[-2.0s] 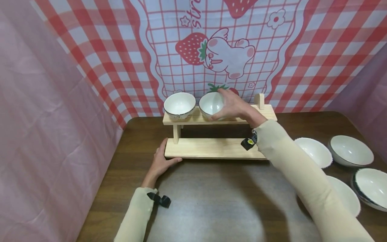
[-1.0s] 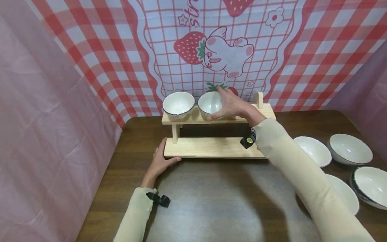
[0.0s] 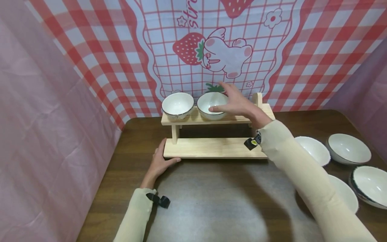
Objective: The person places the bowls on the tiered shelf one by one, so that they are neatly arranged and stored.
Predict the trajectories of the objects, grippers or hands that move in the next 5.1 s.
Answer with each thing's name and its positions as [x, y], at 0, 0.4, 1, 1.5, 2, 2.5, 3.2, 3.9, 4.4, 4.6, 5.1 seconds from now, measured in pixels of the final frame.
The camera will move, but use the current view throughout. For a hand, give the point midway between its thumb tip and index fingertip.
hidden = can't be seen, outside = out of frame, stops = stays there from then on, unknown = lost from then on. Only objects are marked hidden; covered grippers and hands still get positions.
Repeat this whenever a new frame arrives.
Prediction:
right hand: [217, 96] [222, 92] [236, 94] [249, 97] [268, 104] [287, 113] [303, 125] [305, 138] [304, 145] [305, 146] [306, 147]

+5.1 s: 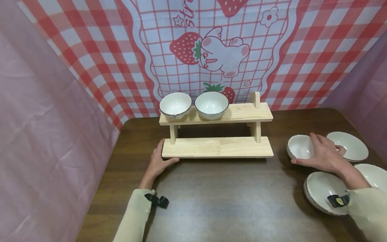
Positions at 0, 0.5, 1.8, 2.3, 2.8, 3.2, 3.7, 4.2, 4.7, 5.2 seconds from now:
white bowl with speckled rim: [306, 151] [306, 150] [306, 149] [307, 147] [307, 145] [307, 142] [306, 137] [305, 129] [301, 122] [294, 116]
right hand: [304, 145] [304, 148] [305, 146] [307, 144] [307, 142] [306, 139] [306, 135] [306, 128] [301, 122] [294, 115]

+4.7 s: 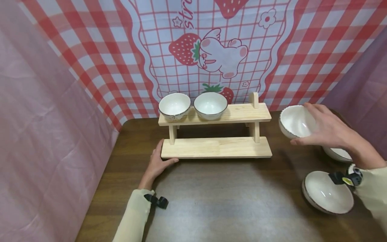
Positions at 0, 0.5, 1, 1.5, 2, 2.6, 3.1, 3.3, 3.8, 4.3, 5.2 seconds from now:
white bowl with speckled rim: [299, 122] [292, 116] [283, 109] [273, 105] [262, 103] [253, 103] [249, 104] stops
right hand: [299, 122] [292, 115] [282, 109] [273, 105] [262, 102] [252, 103] [249, 103] stops

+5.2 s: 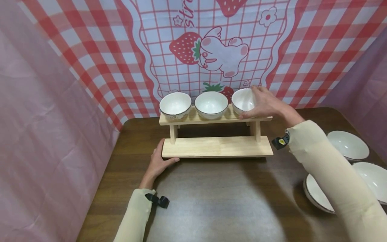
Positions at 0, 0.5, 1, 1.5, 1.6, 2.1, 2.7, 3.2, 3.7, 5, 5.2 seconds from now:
right hand: [247, 101] [251, 96] [260, 92] [276, 88] [279, 89] [302, 95] [327, 104] [339, 112] [342, 118] [346, 128] [344, 128]

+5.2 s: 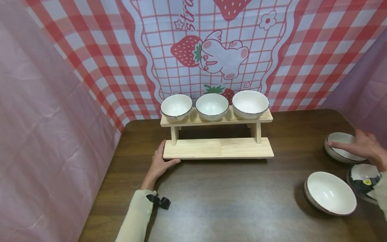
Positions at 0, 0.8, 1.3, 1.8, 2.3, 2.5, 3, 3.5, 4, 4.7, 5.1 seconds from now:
white bowl with dark rim: [346, 148] [346, 147] [346, 147] [345, 148] [345, 147] [344, 146] [347, 144] [339, 138] [328, 135] [310, 139] [300, 141]
right hand: [344, 130] [343, 138] [344, 137] [343, 136] [342, 140] [341, 140] [342, 138] [334, 135] [327, 131] [308, 134] [297, 137]

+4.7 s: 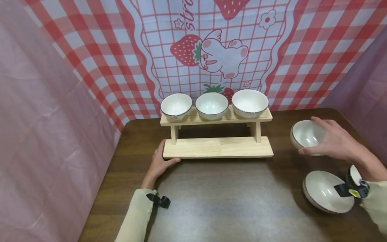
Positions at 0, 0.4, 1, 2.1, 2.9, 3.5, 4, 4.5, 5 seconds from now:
white bowl with dark rim: [310, 137] [300, 139] [282, 143] [247, 144] [224, 145] [210, 145] [200, 145] [192, 145] [186, 145]
right hand: [308, 133] [296, 135] [278, 141] [246, 143] [224, 144] [211, 143] [201, 143] [193, 144] [187, 143]

